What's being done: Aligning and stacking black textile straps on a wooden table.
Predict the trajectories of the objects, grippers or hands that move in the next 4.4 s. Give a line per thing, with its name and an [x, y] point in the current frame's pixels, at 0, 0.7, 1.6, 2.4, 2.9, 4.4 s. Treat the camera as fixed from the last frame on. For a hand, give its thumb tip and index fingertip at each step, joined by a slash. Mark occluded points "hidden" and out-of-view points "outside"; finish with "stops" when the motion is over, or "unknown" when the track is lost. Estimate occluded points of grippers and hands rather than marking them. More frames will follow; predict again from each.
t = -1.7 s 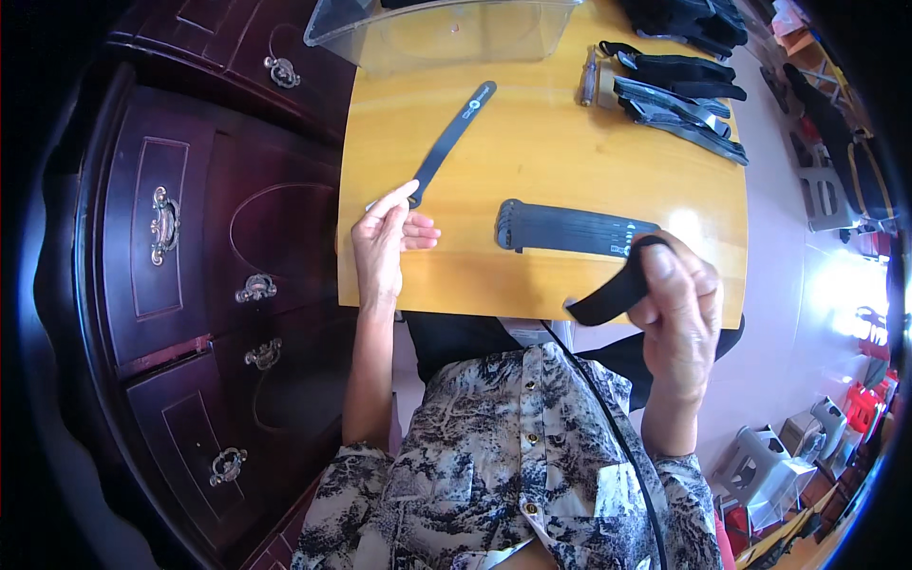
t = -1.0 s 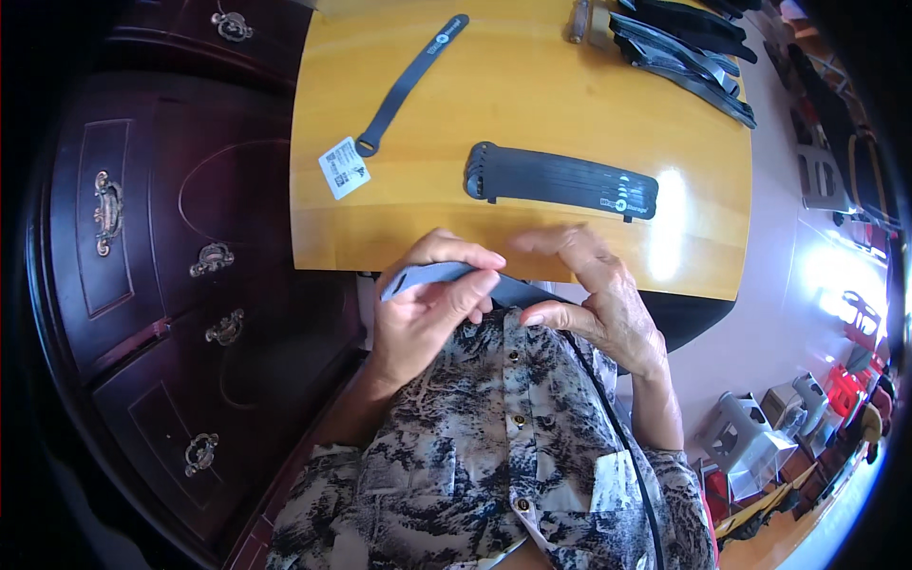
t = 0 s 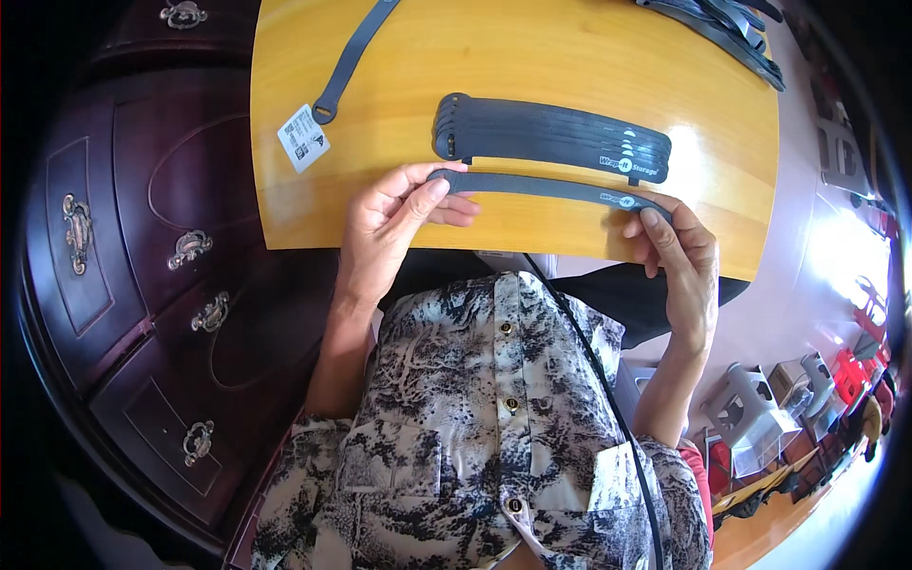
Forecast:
dark grey strap with logo: [550, 187] [551, 171] [548, 168] [556, 173] stops
left hand: [442, 180]/[460, 169] [438, 167]/[439, 165] [434, 164]/[428, 168] unknown
right hand: [654, 206]/[638, 200] [671, 203]/[665, 202] [677, 201]/[675, 206] [679, 201]/[675, 204] [679, 199]/[676, 203] [669, 193]/[668, 203]

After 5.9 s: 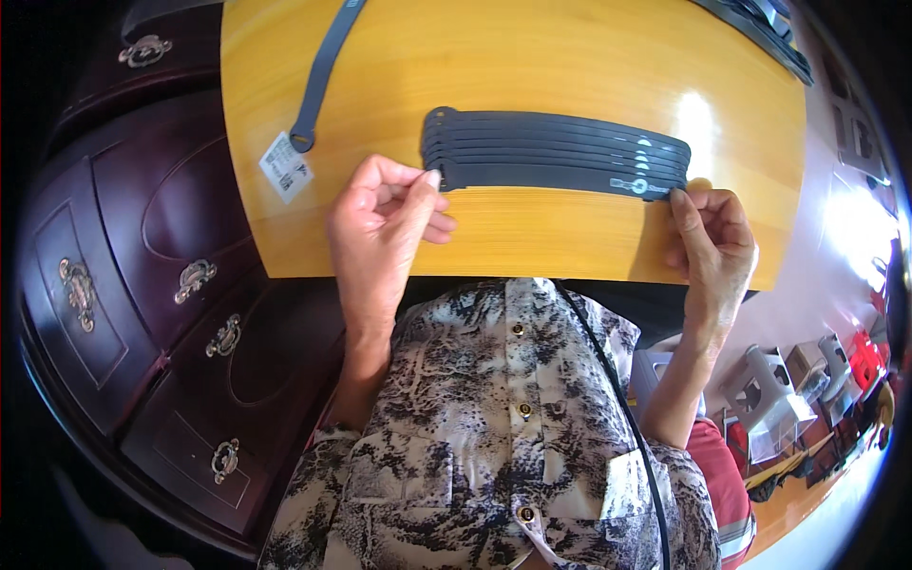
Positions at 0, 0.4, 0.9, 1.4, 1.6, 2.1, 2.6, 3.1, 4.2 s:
brown cardboard strip: hidden hidden hidden outside outside outside outside outside [408, 163]
left hand: [436, 174]/[425, 183] [438, 166]/[426, 167] [496, 194]/[490, 135] [526, 231]/[520, 137] [493, 251]/[490, 157] [517, 148]/[525, 76] outside [520, 23]/outside [433, 211]/[398, 165]
right hand: [682, 194]/[687, 202] [679, 181]/[697, 198] [603, 171]/[604, 188] [690, 143]/[672, 194] [696, 140]/[679, 196] [697, 140]/[677, 194] [654, 131]/[639, 187] [650, 135]/[635, 191] [685, 137]/[674, 190]

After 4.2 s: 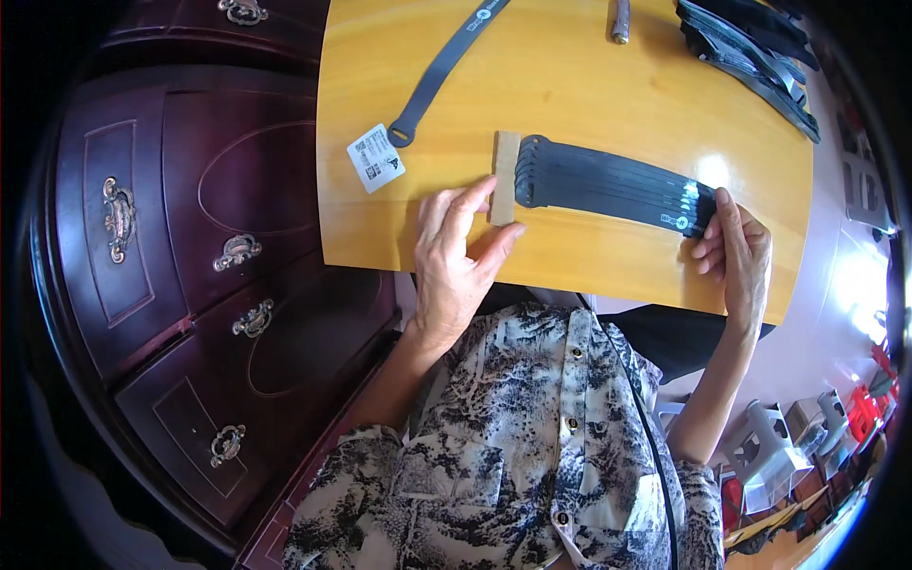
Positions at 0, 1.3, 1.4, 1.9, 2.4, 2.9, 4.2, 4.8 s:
dark grey strap with logo: [442, 64] [442, 64] [442, 64] [442, 64] [442, 64] [442, 64] [453, 54] [482, 64]
brown cardboard strip: [504, 178] [536, 176] [538, 178] [538, 182] [547, 184] [554, 184] [531, 185] [531, 185]
left hand: [512, 228]/[495, 178] [499, 242]/[473, 189] [495, 242]/[470, 190] [487, 243]/[461, 190] [493, 239]/[465, 186] [492, 235]/[465, 185] [411, 134]/[391, 122] [484, 172]/[473, 119]
right hand: [727, 190]/[714, 235] [742, 248]/[740, 227] [744, 248]/[739, 226] [747, 251]/[742, 231] [743, 251]/[734, 232] [738, 248]/[728, 232] [576, 204]/[563, 192] [510, 156]/[509, 136]

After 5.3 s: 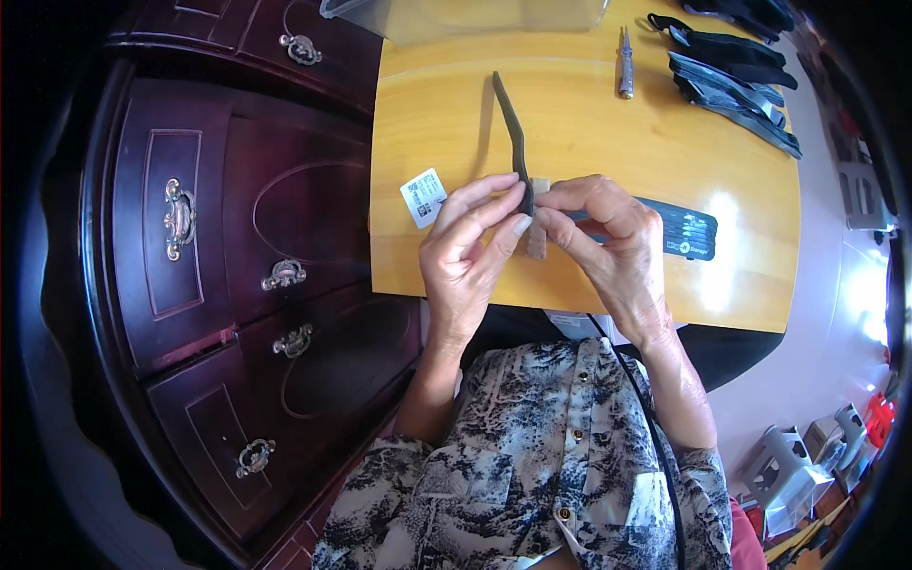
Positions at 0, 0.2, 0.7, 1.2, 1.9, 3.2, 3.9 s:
dark grey strap with logo: [516, 140] [533, 138] [521, 139] [506, 139] [488, 130] [483, 125] [515, 132]
left hand: [525, 221]/[522, 187] [524, 221]/[523, 203] [518, 220]/[511, 204] [513, 219]/[500, 205] [503, 210]/[489, 201] [503, 195]/[497, 182] [468, 185]/[470, 173]
right hand: [549, 219]/[549, 203] [550, 222]/[550, 212] [538, 221]/[541, 210] [525, 220]/[534, 216] [502, 203]/[511, 203] [515, 183]/[529, 197] [480, 185]/[515, 196]

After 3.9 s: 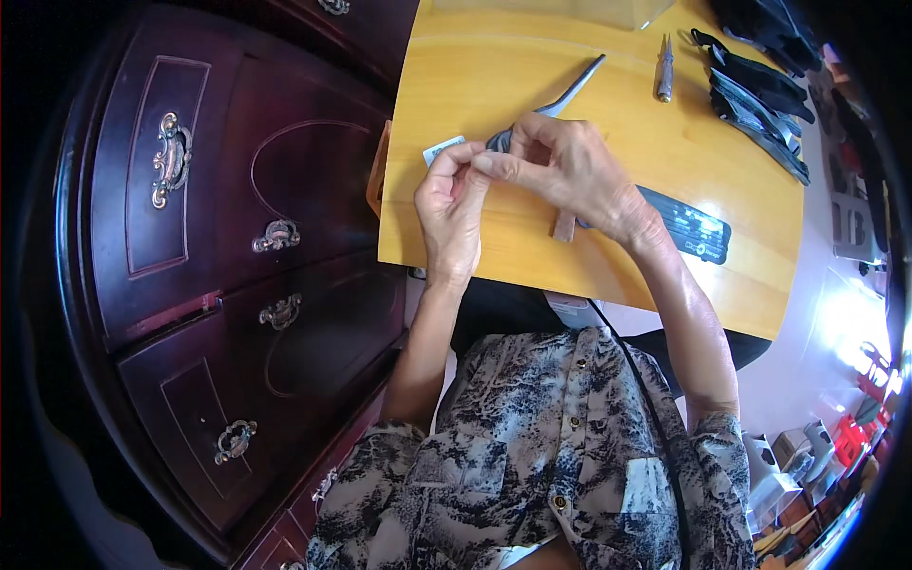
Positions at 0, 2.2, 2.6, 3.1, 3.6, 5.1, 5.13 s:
dark grey strap with logo: [550, 108] [519, 124] [541, 97] stops
dark grey strap with logo: hidden hidden [797, 234] [649, 313] [631, 285] [646, 249] [646, 248]
left hand: [487, 156]/[490, 144] [439, 221]/[466, 228] [504, 138]/[493, 133] [646, 313]/[643, 293] [582, 267]/[588, 254] [564, 236]/[565, 229] [563, 235]/[564, 228]

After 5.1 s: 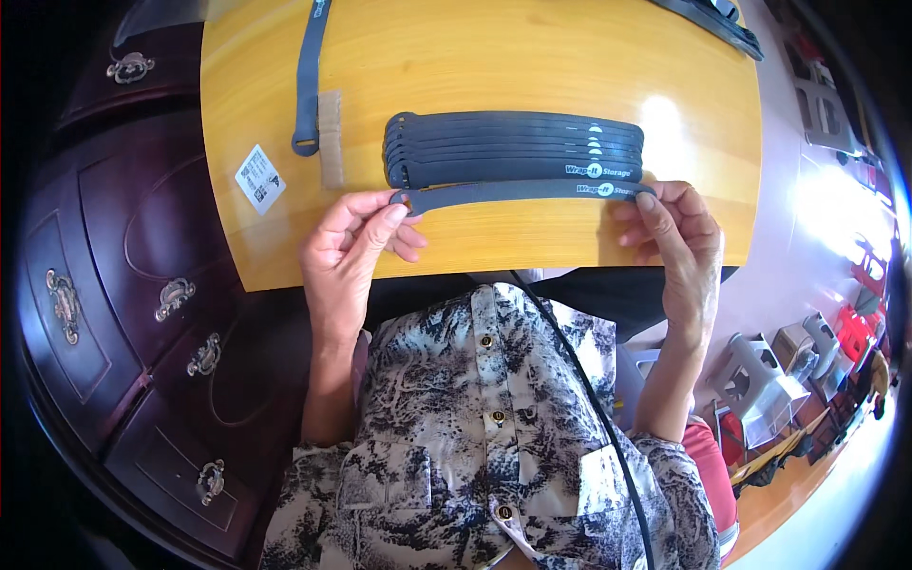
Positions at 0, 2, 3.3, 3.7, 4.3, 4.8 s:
left hand: [396, 209]/[400, 197] [395, 193]/[387, 202] [385, 190]/[380, 203] stops

